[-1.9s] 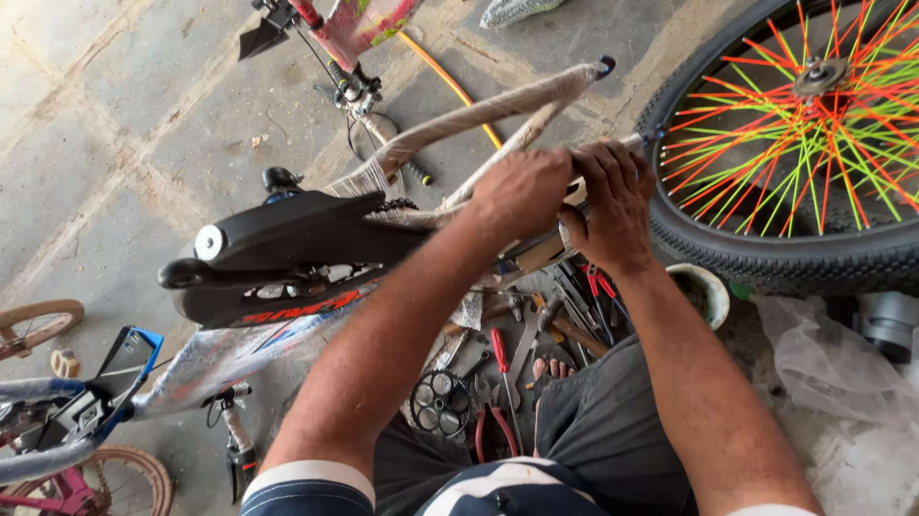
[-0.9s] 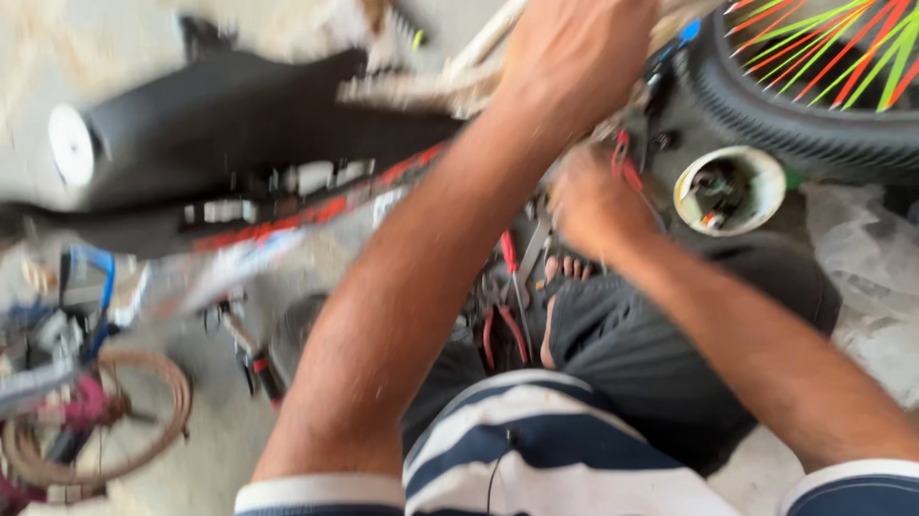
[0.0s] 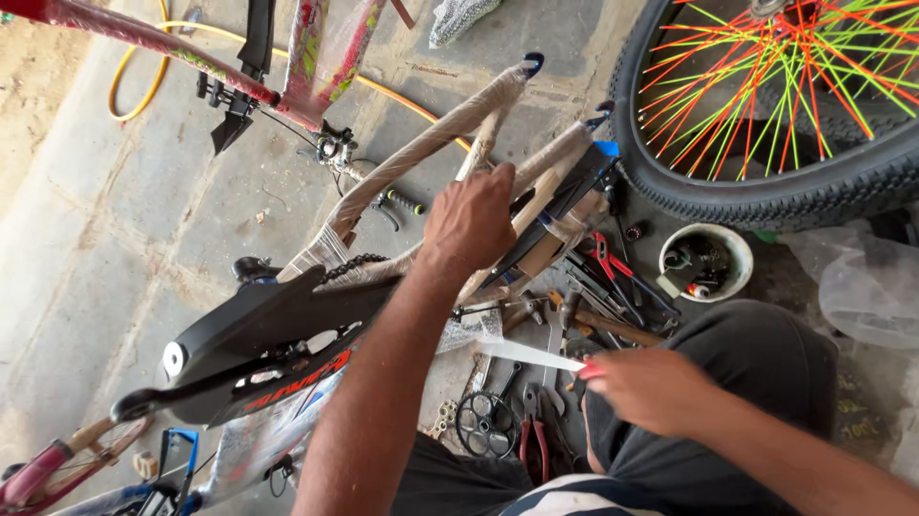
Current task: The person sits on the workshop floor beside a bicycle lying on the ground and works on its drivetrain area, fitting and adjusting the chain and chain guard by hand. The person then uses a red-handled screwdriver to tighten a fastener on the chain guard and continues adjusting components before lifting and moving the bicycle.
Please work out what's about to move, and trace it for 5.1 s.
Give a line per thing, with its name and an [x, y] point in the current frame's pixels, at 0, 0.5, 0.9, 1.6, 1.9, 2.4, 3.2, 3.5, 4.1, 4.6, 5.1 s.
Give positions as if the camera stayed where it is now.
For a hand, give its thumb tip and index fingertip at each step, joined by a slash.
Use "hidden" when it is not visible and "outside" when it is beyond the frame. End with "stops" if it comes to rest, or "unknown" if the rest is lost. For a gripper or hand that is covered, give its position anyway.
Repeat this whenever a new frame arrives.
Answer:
red-handled screwdriver: [563, 364] [620, 332] [609, 329] [602, 325] [603, 324] [600, 329] [602, 326] [600, 322] [613, 317] stops
right hand: [605, 391]/[599, 379] [655, 398]/[667, 352] [642, 391]/[647, 347] [635, 390]/[642, 347] [636, 393]/[641, 349] [632, 393]/[638, 354] [657, 377]/[642, 354] [657, 378]/[650, 353] [658, 380]/[666, 342] [663, 372]/[647, 354] [660, 375]/[650, 352]

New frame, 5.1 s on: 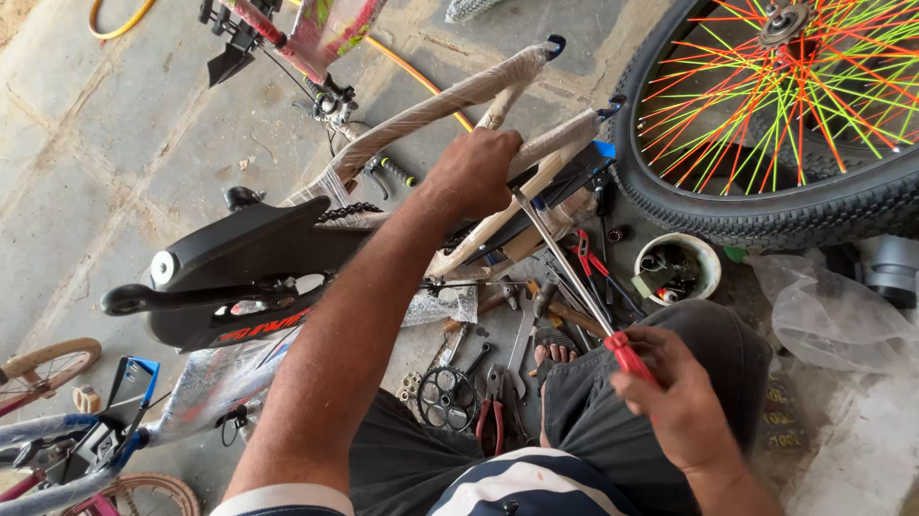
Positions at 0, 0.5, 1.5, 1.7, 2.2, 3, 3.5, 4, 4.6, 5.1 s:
left hand: [494, 184]/[507, 160] [498, 188]/[509, 158] [494, 186]/[504, 163] [498, 186]/[507, 161] [520, 179]/[518, 161] [523, 166]/[520, 157] stops
right hand: [625, 362]/[619, 340] [619, 377]/[631, 341] [618, 358]/[624, 326] [613, 364]/[611, 323] [629, 367]/[636, 339] [631, 362]/[633, 334] [635, 360]/[641, 336] [631, 352]/[630, 327] [622, 360]/[623, 323] [629, 348]/[637, 318]

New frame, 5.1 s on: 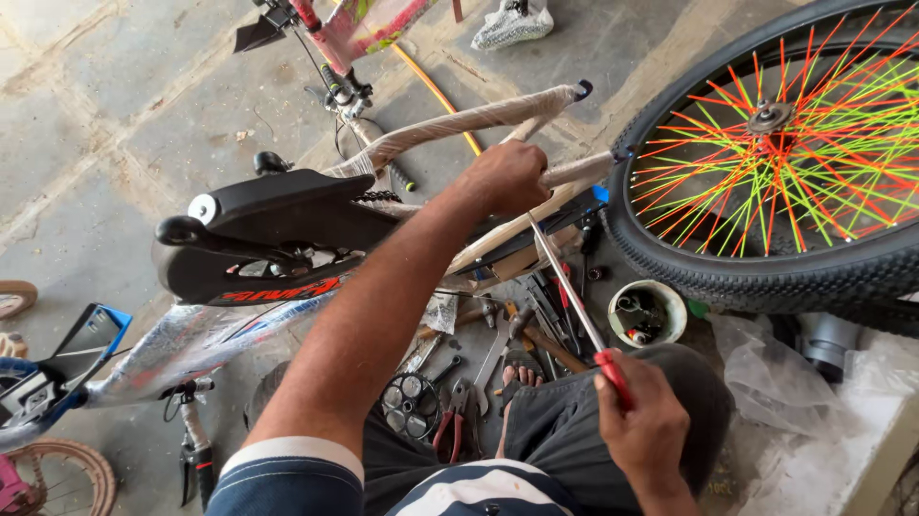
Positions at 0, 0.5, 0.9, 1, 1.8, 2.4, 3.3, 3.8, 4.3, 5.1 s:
red-handled screwdriver: [584, 320] [586, 321] [635, 358] [634, 344] outside outside hidden hidden hidden outside
plastic-wrapped blue bicycle frame with black chain guard: [247, 255] [250, 255] [257, 254] [269, 252] [230, 311] [214, 300] [214, 301] [242, 294] [314, 252] [305, 256]
left hand: [537, 189]/[533, 182] [541, 190]/[535, 180] [521, 195]/[521, 188] [534, 204]/[535, 186] [282, 101]/[254, 24] [153, 91]/[111, 57] [152, 84]/[113, 48] [229, 158]/[195, 102] [278, 249]/[275, 208] [273, 256]/[276, 231]
right hand: [603, 376]/[615, 348] [605, 381]/[620, 351] [579, 379]/[585, 358] [571, 367]/[576, 351] outside outside unknown

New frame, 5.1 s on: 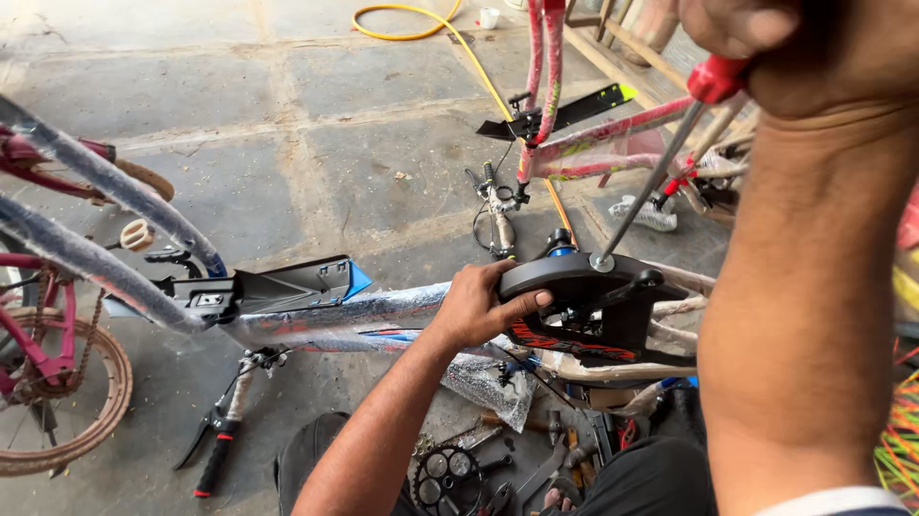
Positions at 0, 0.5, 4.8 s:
red-handled screwdriver: [681, 135] [704, 131] [739, 305]
left hand: [547, 302]/[523, 280] [546, 301]/[527, 282] [506, 375]/[499, 338]
right hand: [745, 34]/outside [756, 33]/outside [774, 314]/[762, 300]

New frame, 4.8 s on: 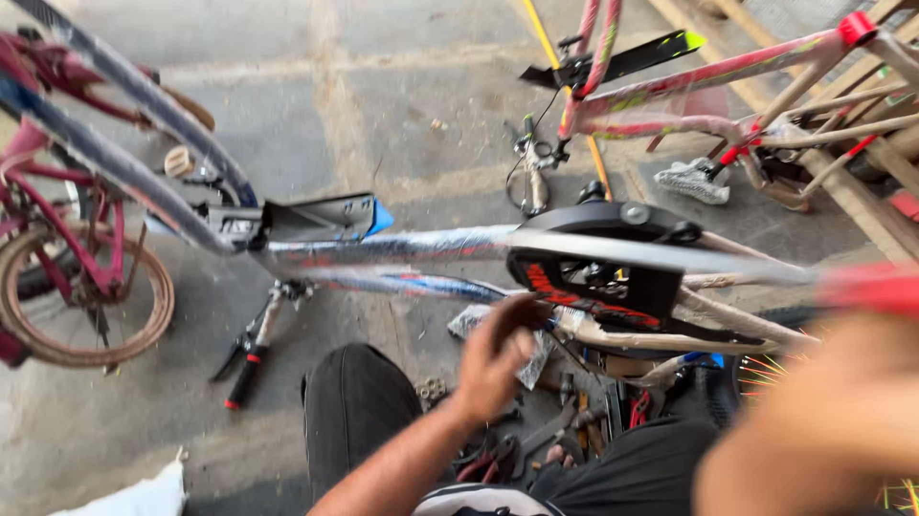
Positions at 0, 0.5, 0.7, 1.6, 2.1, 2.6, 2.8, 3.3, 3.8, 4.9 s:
red-handled screwdriver: [783, 272] [422, 352] [423, 331] [459, 303] [462, 296] [457, 296] [458, 296] [461, 297] [452, 292] [453, 311]
left hand: [520, 326]/[517, 290] [429, 356]/[421, 352] [387, 364]/[376, 349] [418, 322]/[418, 302] [421, 313]/[420, 291] [420, 312]/[411, 291] [422, 308]/[410, 291] [421, 309]/[424, 298] [421, 301]/[417, 288] [407, 335]/[422, 320]
right hand: [822, 285]/[810, 269] [470, 342]/[458, 333] [490, 297]/[472, 306] [529, 290]/[516, 286] [531, 285]/[518, 280] [531, 284]/[519, 285] [530, 283]/[518, 283] [533, 284]/[520, 283] [535, 282]/[521, 281] [539, 289]/[524, 285]

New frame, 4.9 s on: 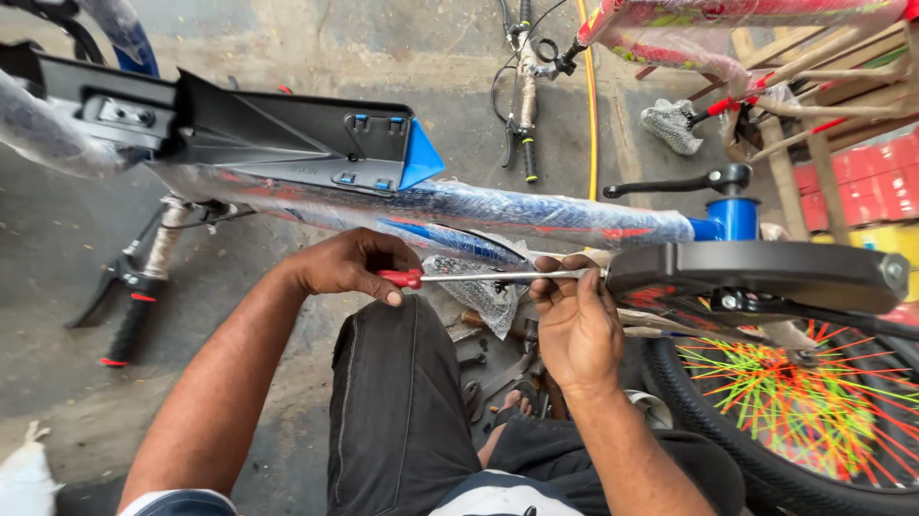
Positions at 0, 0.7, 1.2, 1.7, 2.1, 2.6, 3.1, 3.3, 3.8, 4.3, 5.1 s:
red-handled screwdriver: [467, 278] [484, 274] stops
left hand: [397, 298]/[412, 275] [421, 269]/[425, 279] [428, 258]/[429, 274] [425, 260]/[432, 259] [427, 251]/[426, 268] [426, 259]/[431, 265] [431, 267]/[437, 259] [431, 275]/[438, 258] [431, 268]/[436, 272] stops
right hand: [595, 275]/[570, 262] [604, 275]/[586, 266] [603, 272]/[580, 262] [609, 273]/[584, 260] [613, 270]/[586, 261] [608, 274]/[586, 264] [610, 274]/[589, 263] [611, 274]/[589, 262] [616, 273]/[590, 267] [614, 270]/[592, 263] [621, 276]/[595, 267]

